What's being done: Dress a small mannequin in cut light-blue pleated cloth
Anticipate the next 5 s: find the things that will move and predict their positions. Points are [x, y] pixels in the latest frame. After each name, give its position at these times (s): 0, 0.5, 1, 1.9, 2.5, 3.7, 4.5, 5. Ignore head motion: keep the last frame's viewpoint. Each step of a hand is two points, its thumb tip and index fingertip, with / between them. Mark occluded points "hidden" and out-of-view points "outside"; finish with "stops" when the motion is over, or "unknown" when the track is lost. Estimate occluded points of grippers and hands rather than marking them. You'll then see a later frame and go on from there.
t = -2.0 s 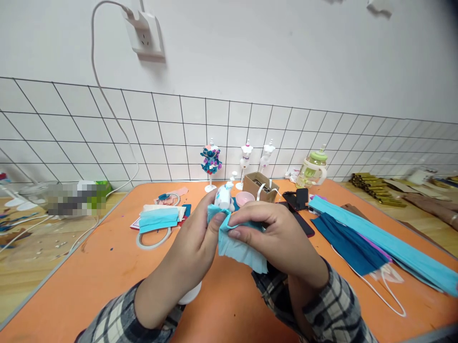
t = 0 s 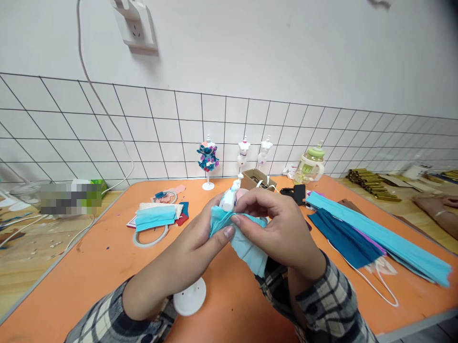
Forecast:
small white mannequin on a stand: [216, 236] [217, 240] [214, 237] [207, 234] [206, 235] [212, 239] stops
light-blue pleated cloth piece: [236, 234] [242, 237] [239, 232] [232, 235] [231, 234] [233, 231] [233, 234] [232, 226]
left hand: [234, 224]/[237, 195] [234, 222]/[240, 207] [228, 216]/[234, 218] [224, 212]/[230, 213] [224, 213]/[231, 210] [231, 224]/[236, 209] [229, 221]/[237, 215] [221, 213]/[225, 226]
right hand: [235, 220]/[237, 214] [234, 221]/[241, 210] [234, 215]/[242, 200] [227, 228]/[229, 222] [229, 224]/[224, 218] [232, 216]/[233, 213] [231, 219]/[236, 209] [233, 212]/[240, 203]

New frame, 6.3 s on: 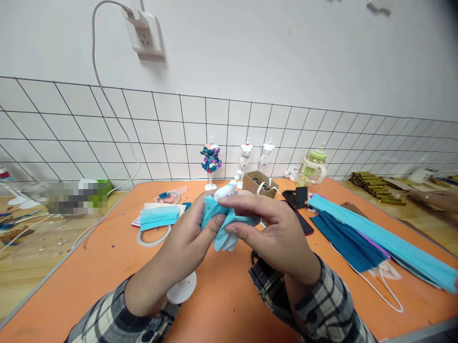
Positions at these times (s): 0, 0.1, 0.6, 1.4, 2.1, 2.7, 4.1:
small white mannequin on a stand: [210, 231] [209, 231] [210, 232] [215, 235] [217, 240] [208, 235] [204, 232]
light-blue pleated cloth piece: [225, 225] [225, 223] [227, 218] [231, 220] [232, 226] [223, 214] [221, 215]
left hand: [224, 211]/[229, 196] [224, 211]/[228, 196] [225, 210]/[227, 194] [232, 221]/[233, 200] [231, 219]/[235, 212] [217, 208]/[216, 201] [219, 205]/[212, 202]
right hand: [227, 227]/[220, 208] [228, 222]/[223, 213] [232, 215]/[229, 214] [237, 213]/[244, 199] [233, 215]/[238, 204] [227, 217]/[233, 212] [230, 219]/[227, 205]

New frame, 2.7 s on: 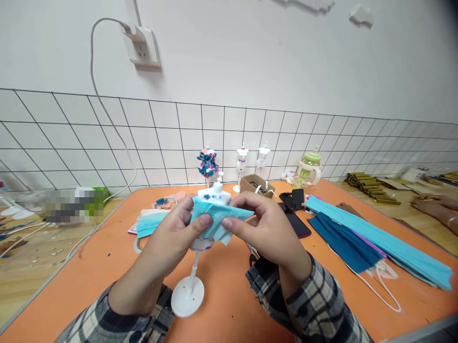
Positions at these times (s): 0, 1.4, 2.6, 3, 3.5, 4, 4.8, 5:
left hand: [211, 213]/[211, 206] [213, 209]/[207, 207] [219, 214]/[207, 214] [217, 214]/[207, 214] [221, 215]/[212, 220] [225, 225]/[216, 219] [228, 221]/[220, 217] [227, 219]/[219, 217]
right hand: [221, 221]/[227, 216] [224, 224]/[221, 210] [223, 221]/[215, 209] [221, 227]/[224, 219] [226, 221]/[229, 215] [229, 222]/[234, 210] stops

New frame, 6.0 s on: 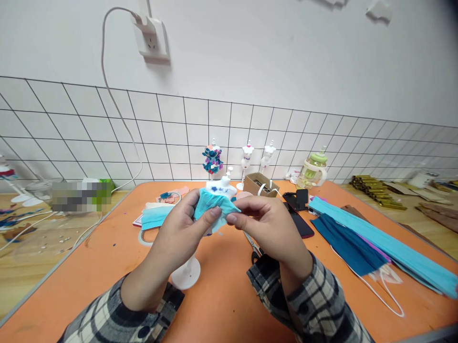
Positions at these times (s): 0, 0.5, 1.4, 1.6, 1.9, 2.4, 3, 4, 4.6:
small white mannequin on a stand: [207, 227] [208, 228] [208, 232] [209, 237] [212, 239] [219, 241] [223, 235] [177, 222] [201, 217]
light-blue pleated cloth piece: [215, 207] [216, 206] [218, 209] [219, 209] [220, 212] [223, 213] [222, 205] [163, 208] [206, 193]
left hand: [224, 205]/[217, 206] [226, 208]/[216, 209] [230, 217]/[222, 211] [230, 216]/[224, 214] [232, 220]/[229, 211] [235, 225]/[234, 211] [224, 218]/[226, 225] [174, 211]/[181, 209] [219, 205]/[221, 193]
right hand: [223, 217]/[224, 215] [218, 221]/[235, 199] [227, 215]/[237, 198] [228, 216]/[239, 200] [233, 214]/[240, 205] [233, 211]/[236, 178] [229, 204]/[245, 171] [203, 236]/[198, 231] [226, 190]/[228, 181]

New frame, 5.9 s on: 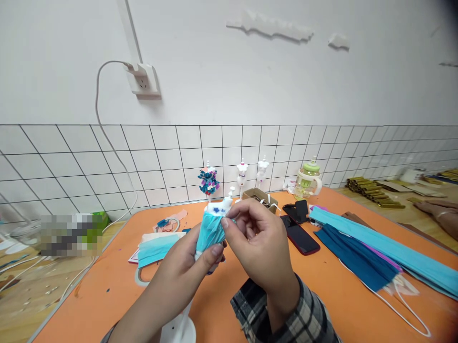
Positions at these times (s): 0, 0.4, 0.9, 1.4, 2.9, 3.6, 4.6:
small white mannequin on a stand: [204, 255] [206, 253] [197, 249] [203, 252] [199, 256] [202, 258] [190, 280]
light-blue pleated cloth piece: [211, 231] [208, 230] [189, 223] [195, 227] [186, 243] [194, 238] [181, 254]
left hand: [223, 244]/[223, 248] [213, 239]/[217, 239] [193, 234]/[205, 230] [187, 235]/[196, 218] [189, 241]/[199, 231] [204, 247]/[204, 229] [197, 261]/[203, 243]
right hand: [224, 222]/[226, 219] [222, 226]/[228, 214] [194, 309]/[189, 302] [203, 301]/[198, 298] [211, 296]/[202, 294] [206, 308]/[198, 309] [195, 339]/[190, 335]

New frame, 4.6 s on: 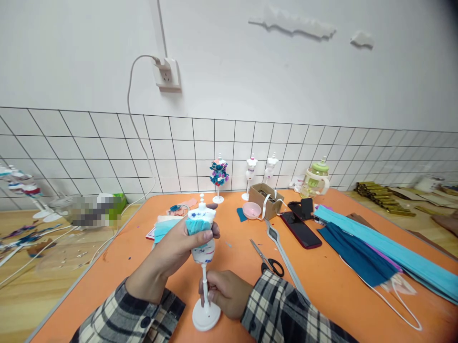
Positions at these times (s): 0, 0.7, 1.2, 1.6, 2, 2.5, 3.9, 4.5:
small white mannequin on a stand: [203, 252] [194, 246] [193, 273] [194, 286] [202, 264] [224, 227] [224, 204] [225, 204]
light-blue pleated cloth piece: [199, 227] [189, 215] [188, 256] [196, 253] [202, 251] [225, 217] [225, 193] [225, 194]
light-blue pleated cloth piece: [165, 230] [165, 230] [165, 230] [165, 230] [165, 230] [173, 228] [155, 225] [157, 231]
left hand: [213, 232]/[217, 222] [189, 224]/[204, 195] [170, 282]/[209, 244] unknown
right hand: [204, 301]/[200, 298] [211, 311]/[199, 311] [208, 313]/[196, 318] [206, 312]/[198, 316] [200, 302]/[194, 308] [223, 248]/[219, 251] [230, 228]/[225, 215] [228, 266]/[220, 257]

